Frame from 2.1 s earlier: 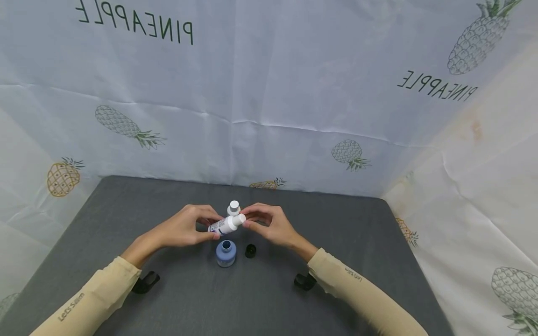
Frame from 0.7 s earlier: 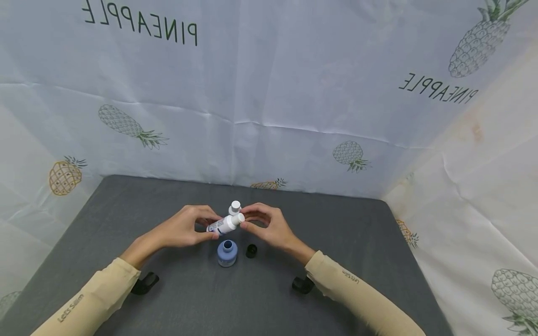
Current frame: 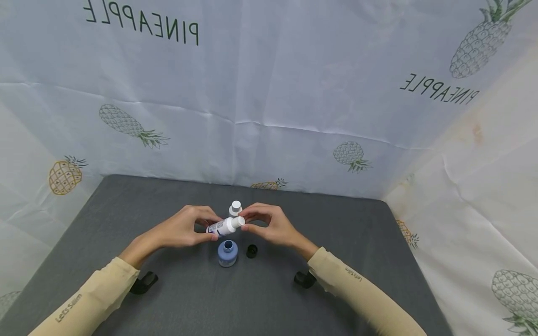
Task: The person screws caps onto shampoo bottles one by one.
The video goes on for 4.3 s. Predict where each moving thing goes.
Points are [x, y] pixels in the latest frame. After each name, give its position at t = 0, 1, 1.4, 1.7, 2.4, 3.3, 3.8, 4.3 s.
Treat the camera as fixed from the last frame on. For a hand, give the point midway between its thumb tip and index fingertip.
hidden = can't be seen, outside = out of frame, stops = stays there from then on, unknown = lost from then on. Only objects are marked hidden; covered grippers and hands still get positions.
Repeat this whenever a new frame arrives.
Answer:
small white shampoo bottle: [222, 228] [225, 225] [224, 225] [223, 227] [224, 224] [228, 224] [233, 231] [231, 230]
right hand: [239, 226] [241, 222] [239, 221] [238, 224] [239, 221] [249, 216] [257, 221] [260, 224]

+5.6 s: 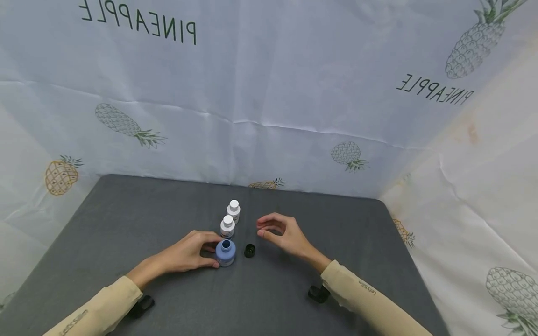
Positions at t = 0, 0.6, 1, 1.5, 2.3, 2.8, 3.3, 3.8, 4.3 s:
blue shampoo bottle: [225, 254] [224, 255] [216, 251] [211, 249] [217, 250] [217, 250] [218, 250] stops
black bottle cap: [250, 250] [250, 250] [250, 250] [252, 245] [246, 243] [244, 243] stops
left hand: [223, 259] [222, 260] [212, 257] [206, 255] [213, 255] [212, 256] [216, 255] [218, 256] [219, 259]
right hand: [257, 230] [254, 244] [248, 254] [249, 250] [242, 249] [238, 248] [236, 246] [238, 247] [237, 251]

